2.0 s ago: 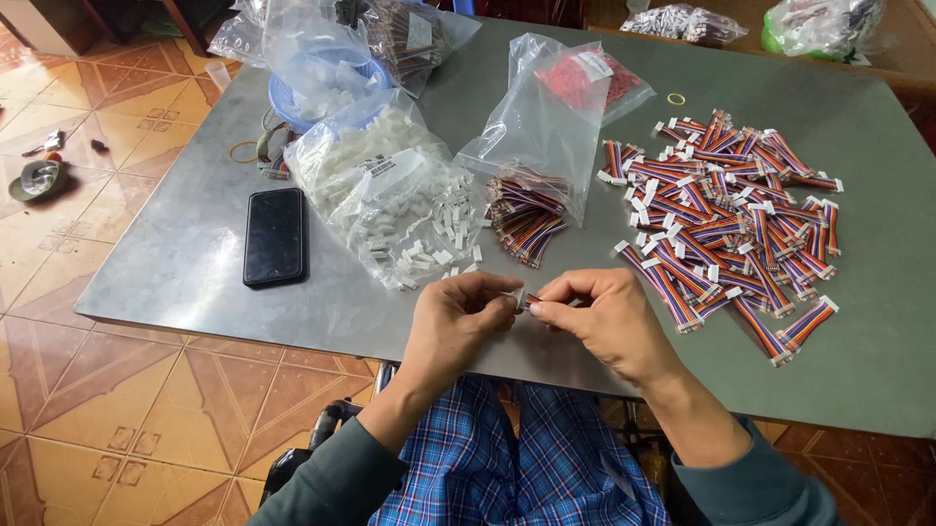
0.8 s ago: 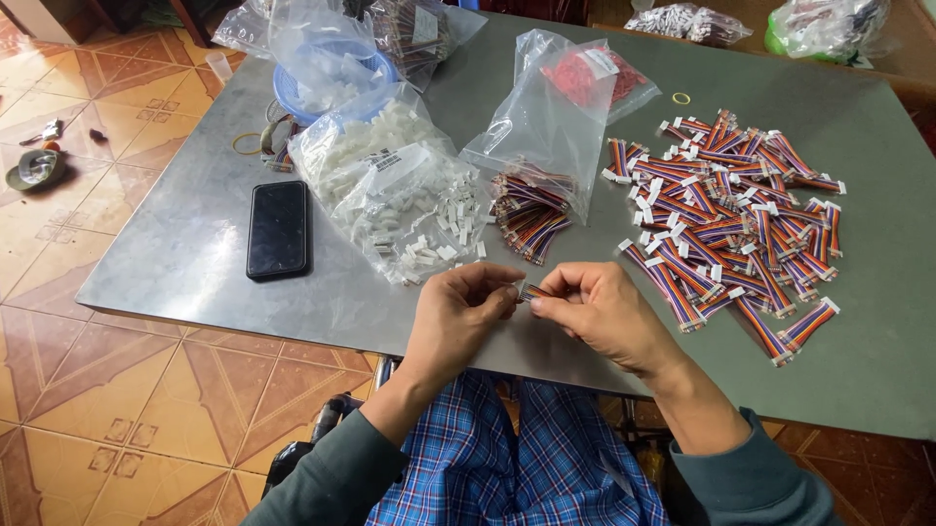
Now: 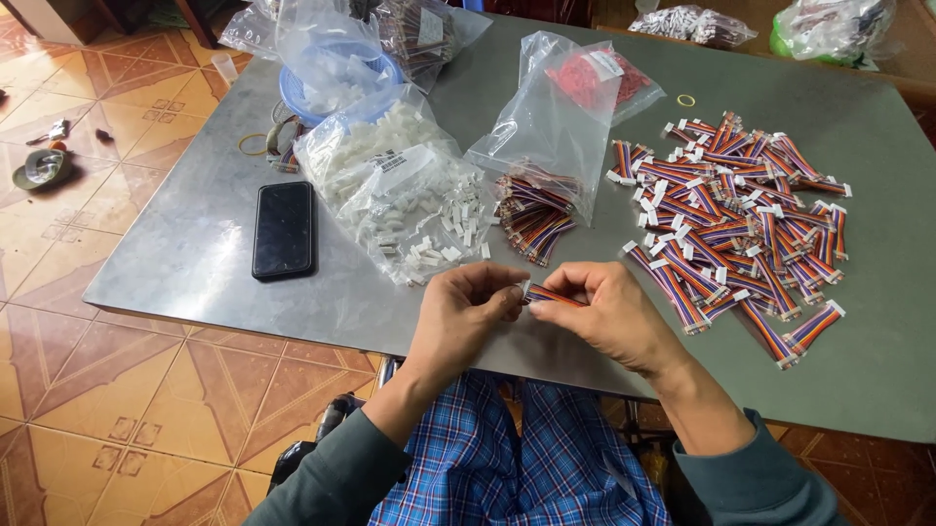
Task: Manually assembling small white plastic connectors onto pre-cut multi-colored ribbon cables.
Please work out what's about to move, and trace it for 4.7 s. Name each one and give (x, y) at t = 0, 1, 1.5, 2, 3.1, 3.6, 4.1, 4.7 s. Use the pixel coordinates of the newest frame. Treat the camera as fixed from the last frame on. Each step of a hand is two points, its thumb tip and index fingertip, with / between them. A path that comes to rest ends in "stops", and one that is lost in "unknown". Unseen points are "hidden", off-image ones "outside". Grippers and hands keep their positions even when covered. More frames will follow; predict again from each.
multi-colored ribbon cable: (550, 295) (547, 292) (536, 293) (531, 296) (539, 298) (531, 298) (590, 313) (586, 313)
small white plastic connector: (526, 291) (525, 288) (526, 292) (520, 290) (527, 289) (520, 290) (570, 273) (568, 273)
left hand: (521, 292)/(526, 278) (518, 293)/(524, 278) (518, 293)/(524, 277) (519, 278)/(522, 289) (524, 280)/(526, 300) (516, 275)/(518, 300) (547, 263)/(531, 248) (516, 218)/(522, 213)
right hand: (525, 309)/(537, 309) (527, 305)/(535, 306) (537, 295)/(538, 300) (531, 293)/(529, 298) (526, 302)/(526, 310) (528, 302)/(527, 319) (569, 284)/(567, 294) (564, 291)/(561, 293)

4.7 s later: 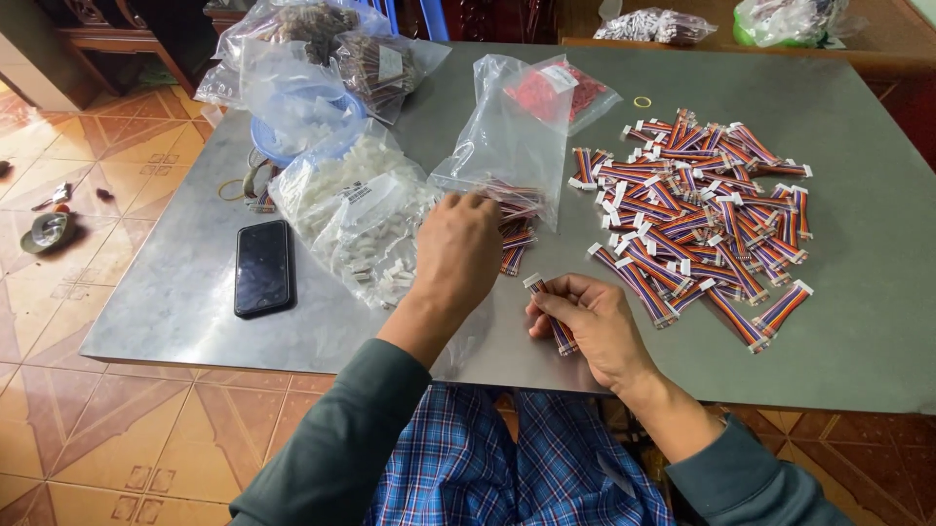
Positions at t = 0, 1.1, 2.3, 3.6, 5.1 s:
multi-colored ribbon cable: (553, 317) (599, 284) stops
small white plastic connector: (532, 281) (575, 259) stops
multi-colored ribbon cable: hidden (501, 291) (499, 335) (514, 361) (500, 341)
left hand: (483, 233)/(488, 227) (504, 327)/(476, 277) (496, 308)/(493, 308) (503, 326)/(502, 323) (490, 336)/(494, 341)
right hand: (532, 298)/(530, 299) (487, 325)/(489, 322) (482, 327)/(491, 333) (488, 349)/(508, 354) (497, 340)/(496, 352)

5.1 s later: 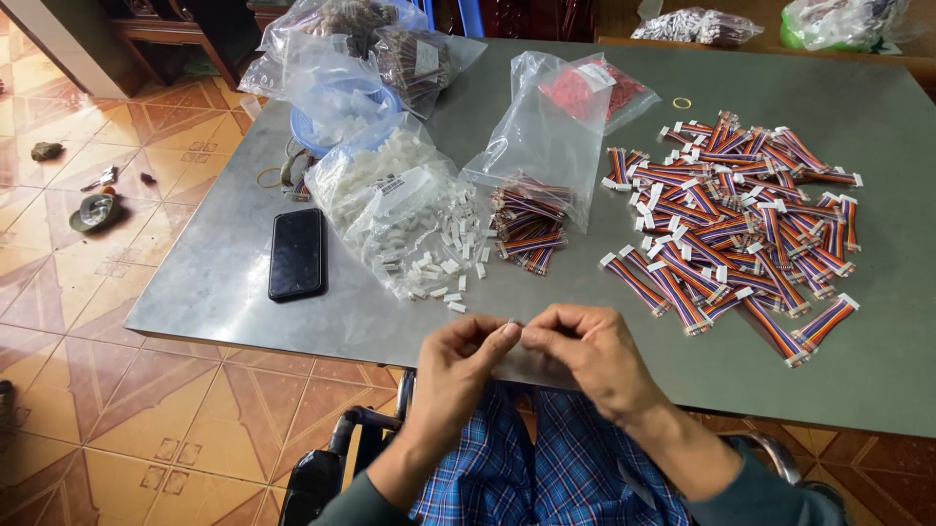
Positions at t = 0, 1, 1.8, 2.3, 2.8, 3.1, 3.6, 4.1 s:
multi-colored ribbon cable: (526, 336) (539, 290) (523, 288) (531, 295) (538, 302) (535, 301) (530, 297) (527, 292)
left hand: (517, 330)/(521, 336) (510, 284)/(516, 274) (507, 281)/(515, 273) (516, 287)/(522, 278) (525, 303)/(528, 282) (519, 305)/(523, 287) (518, 301)/(522, 281) (516, 298)/(519, 277)
right hand: (523, 335)/(521, 347) (544, 294)/(547, 307) (528, 293)/(531, 304) (538, 297)/(539, 307) (541, 304)/(546, 314) (536, 313)/(540, 315) (534, 302)/(535, 305) (534, 293)/(528, 297)

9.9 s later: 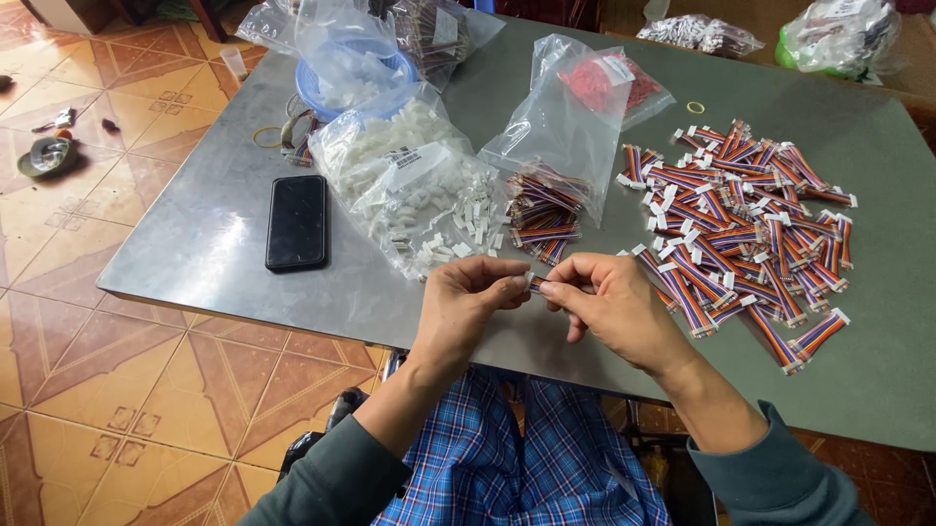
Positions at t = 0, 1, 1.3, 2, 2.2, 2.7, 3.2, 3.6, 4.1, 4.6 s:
multi-colored ribbon cable: (541, 283) (537, 282) (534, 279) (550, 280) (561, 296) (541, 275) (565, 298) (549, 276) (544, 279) (562, 284)
small white plastic connector: (528, 278) (528, 275) (528, 272) (531, 262) (531, 264) (533, 263) (537, 260) (537, 263) (533, 266) (545, 270)
left hand: (527, 280)/(526, 265) (526, 268)/(531, 276) (524, 266)/(529, 275) (530, 253)/(536, 269) (529, 254)/(533, 268) (535, 256)/(539, 264) (531, 254)/(536, 274) (530, 255)/(534, 272) (525, 258)/(531, 274) (517, 240)/(541, 271)
right hand: (547, 289)/(541, 295) (534, 291)/(531, 295) (535, 283)/(531, 291) (539, 275)/(539, 278) (540, 269)/(537, 275) (538, 271)/(531, 279) (540, 263)/(535, 276) (531, 279)/(530, 285) (532, 285)/(526, 294) (544, 282)/(542, 298)

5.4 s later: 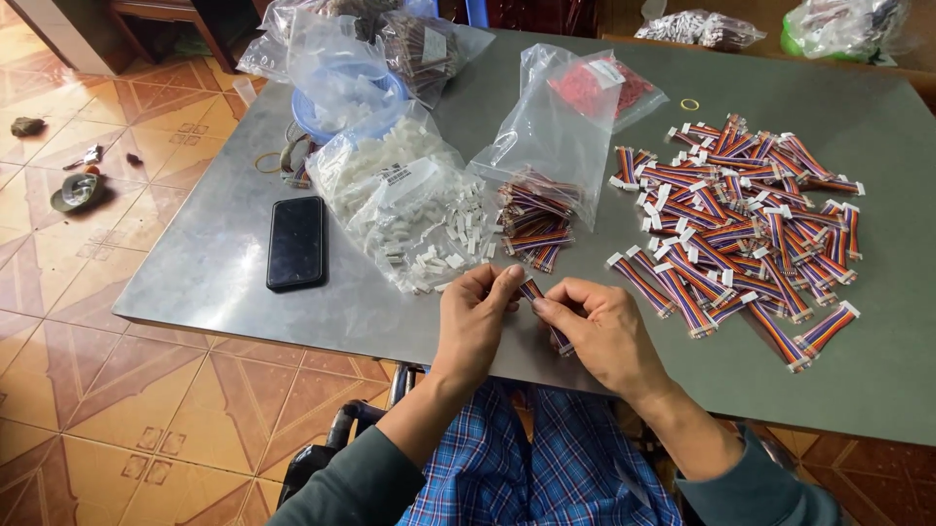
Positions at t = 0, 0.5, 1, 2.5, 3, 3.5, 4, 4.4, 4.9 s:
multi-colored ribbon cable: (546, 314) (567, 317) (585, 312) (649, 258) stops
small white plastic connector: (522, 278) (544, 278) (566, 274) (627, 232) stops
multi-colored ribbon cable: hidden hidden hidden (545, 283) (549, 309) (537, 344) (550, 355) (523, 299) (558, 284)
left hand: (518, 267)/(522, 291) (504, 257)/(527, 274) (524, 289)/(539, 269) (545, 321)/(547, 323) (553, 338)/(552, 340) (538, 306)/(531, 307) (548, 320)/(536, 316) (523, 287)/(521, 300) (462, 289)/(453, 275)
right hand: (538, 302)/(537, 324) (550, 295)/(556, 319) (568, 290)/(572, 312) (520, 308)/(522, 300) (530, 296)/(535, 296) (509, 330)/(525, 337) (519, 343)/(536, 347) (514, 303)/(513, 311) (557, 284)/(556, 293)

